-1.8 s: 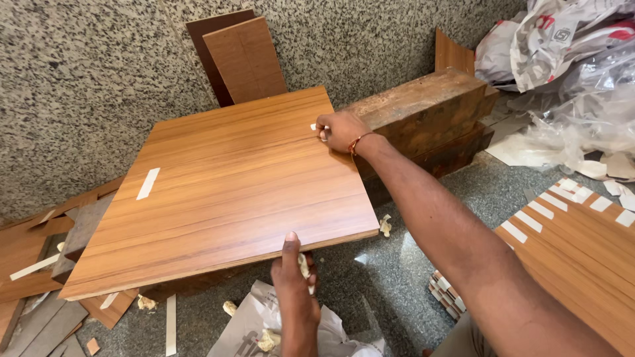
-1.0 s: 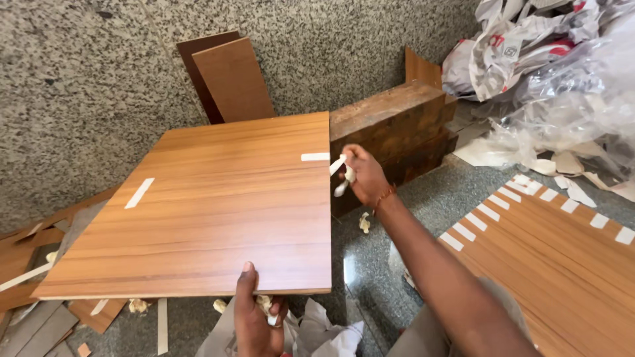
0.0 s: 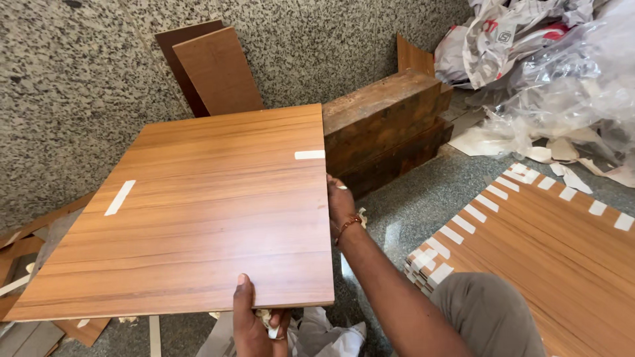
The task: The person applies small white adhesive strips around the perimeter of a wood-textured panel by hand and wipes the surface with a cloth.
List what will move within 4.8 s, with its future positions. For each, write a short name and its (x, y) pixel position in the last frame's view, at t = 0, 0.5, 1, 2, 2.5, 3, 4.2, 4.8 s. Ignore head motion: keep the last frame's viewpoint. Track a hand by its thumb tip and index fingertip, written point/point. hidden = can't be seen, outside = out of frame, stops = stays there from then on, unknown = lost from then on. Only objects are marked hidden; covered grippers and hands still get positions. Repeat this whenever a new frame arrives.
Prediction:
wood-grain panel, nearly bare: (206, 201) (210, 205) (207, 198) (198, 199) (197, 198) (200, 199) (202, 186) (202, 188)
crumpled wad of masking tape: (267, 321) (273, 325) (275, 322) (275, 318) (276, 316) (275, 320) (290, 309) (233, 329)
small bunch of peeled tape strips: (343, 188) (320, 172) (294, 155) (299, 140) (299, 144) (303, 152) hidden hidden
left hand: (241, 277)/(264, 273) (247, 278)/(267, 274) (243, 278)/(268, 280) (236, 276)/(260, 278) (235, 278)/(259, 279) (237, 278)/(262, 280) (252, 272)/(263, 277) (181, 328)/(199, 306)
right hand: (328, 175)/(321, 179) (338, 198)/(335, 202) (294, 154)/(292, 148) (297, 148)/(294, 146) (295, 145)/(295, 144) (298, 151)/(296, 149) (286, 280)/(273, 290) (284, 278)/(263, 289)

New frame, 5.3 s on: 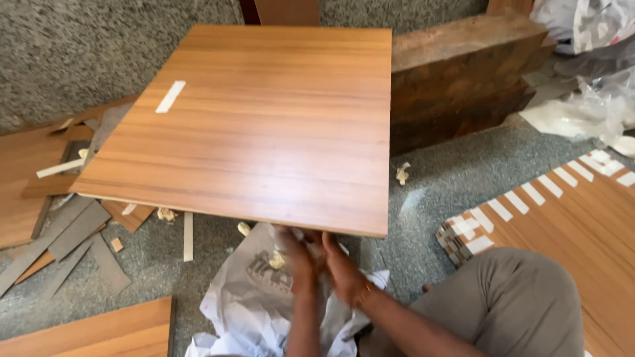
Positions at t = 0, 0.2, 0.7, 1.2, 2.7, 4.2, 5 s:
wood-grain panel, nearly bare: (266, 117) (268, 116) (284, 118) (249, 104) outside hidden hidden
wood-grain panel edged with white tape strips: (590, 248) (590, 248) (590, 248) (590, 248) (590, 248) (590, 248) outside
crumpled wad of masking tape: (239, 266) (226, 270) (188, 282) (188, 282) (188, 282) (188, 282) hidden
left hand: (278, 223)/(289, 216) (202, 239)/(201, 240) (216, 180)/(230, 178) (174, 218)/(176, 201) outside (208, 283)/(188, 280) (472, 232)/(455, 222)
right hand: (335, 230)/(299, 230) (402, 184)/(362, 177) (396, 101)/(357, 106) (360, 125)/(343, 135) outside (544, 229)/(533, 226) outside

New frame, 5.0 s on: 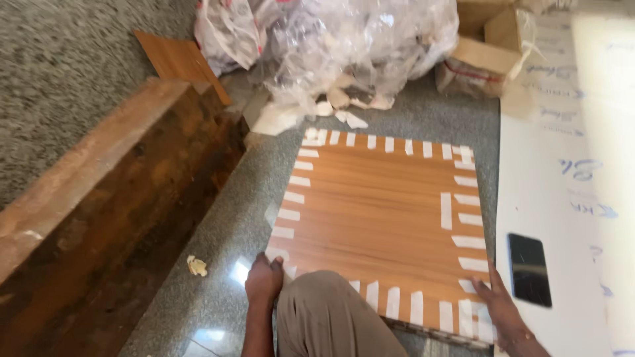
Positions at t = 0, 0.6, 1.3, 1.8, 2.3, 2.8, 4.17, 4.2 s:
wood-grain panel edged with white tape strips: (382, 226) (383, 207) (371, 210) (373, 211) (293, 229) outside outside outside
left hand: (278, 254)/(264, 255) (272, 251)/(260, 257) (256, 238)/(252, 241) (259, 214)/(252, 233) outside outside outside outside
right hand: (474, 275)/(484, 260) (468, 253)/(485, 237) (470, 264)/(482, 249) (484, 233)/(491, 227) (368, 202)/(356, 198) (170, 229)/(161, 237) (77, 258)/(77, 251) (80, 262)/(79, 256)

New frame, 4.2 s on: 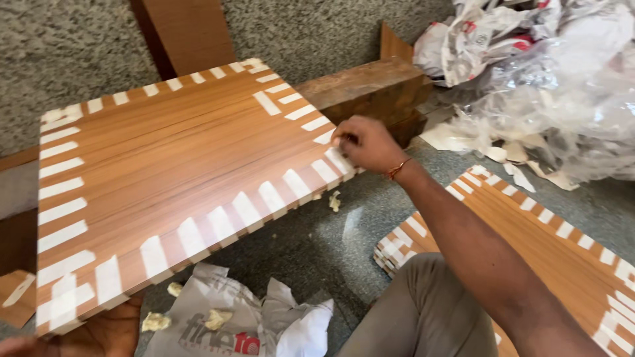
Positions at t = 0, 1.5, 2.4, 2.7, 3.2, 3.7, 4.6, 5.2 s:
wood-grain panel edged with white tape strips: (185, 165) (172, 159) (171, 161) (174, 165) stops
left hand: (71, 315)/(131, 257) (223, 225)/(240, 203) (227, 225)/(247, 204) (229, 224)/(247, 208) stops
right hand: (338, 143)/(338, 139) (345, 149)/(345, 148) (340, 165)/(346, 153) (334, 145)/(330, 143) (329, 143)/(330, 143) (331, 140)/(330, 146) (334, 144)/(327, 144) (331, 149)/(329, 145)

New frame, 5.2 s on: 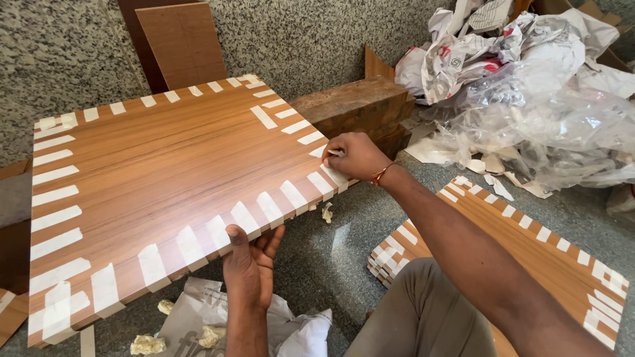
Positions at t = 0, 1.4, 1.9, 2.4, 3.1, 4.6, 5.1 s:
small bunch of peeled tape strips: (335, 154) (315, 239) (329, 173) (324, 169) (324, 169) (345, 223) (314, 260)
right hand: (330, 161)/(328, 157) (328, 252)/(313, 239) (328, 178)/(317, 173) (317, 178)/(312, 172) (318, 177)/(311, 172) (341, 207)/(341, 211) (307, 246)/(317, 248)

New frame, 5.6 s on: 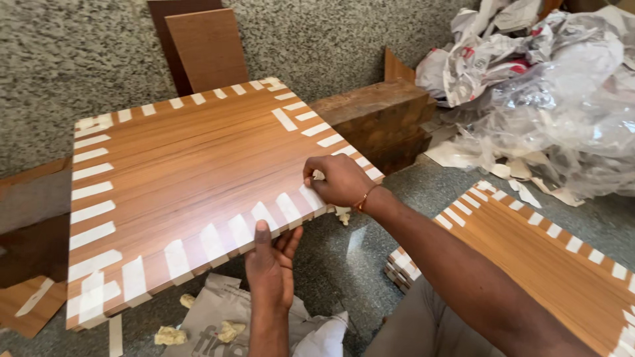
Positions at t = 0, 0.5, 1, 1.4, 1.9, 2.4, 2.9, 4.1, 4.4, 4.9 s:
wood-grain panel edged with white tape strips: (206, 177) (204, 175) (202, 178) (204, 175) (216, 174) (224, 178) (226, 176) (227, 169) (227, 166) (227, 163)
small bunch of peeled tape strips: (319, 177) (311, 181) (311, 178) (327, 174) (332, 201) (340, 238) (320, 253) (308, 133) stops
left hand: (260, 226)/(273, 218) (258, 225)/(274, 215) (258, 226)/(274, 217) (259, 225)/(269, 215) (257, 222)/(269, 212) (254, 229)/(264, 218) (257, 228)/(264, 220) (310, 235)/(284, 195) (308, 227)/(284, 193) (304, 225)/(281, 191)
right hand: (308, 182)/(307, 178) (310, 186)/(308, 186) (308, 182)/(305, 178) (310, 185)/(308, 182) (307, 185)/(306, 178) (340, 224)/(328, 216) (330, 257)/(322, 243) (294, 161)/(313, 150) (294, 157)/(310, 149) (289, 158)/(311, 150)

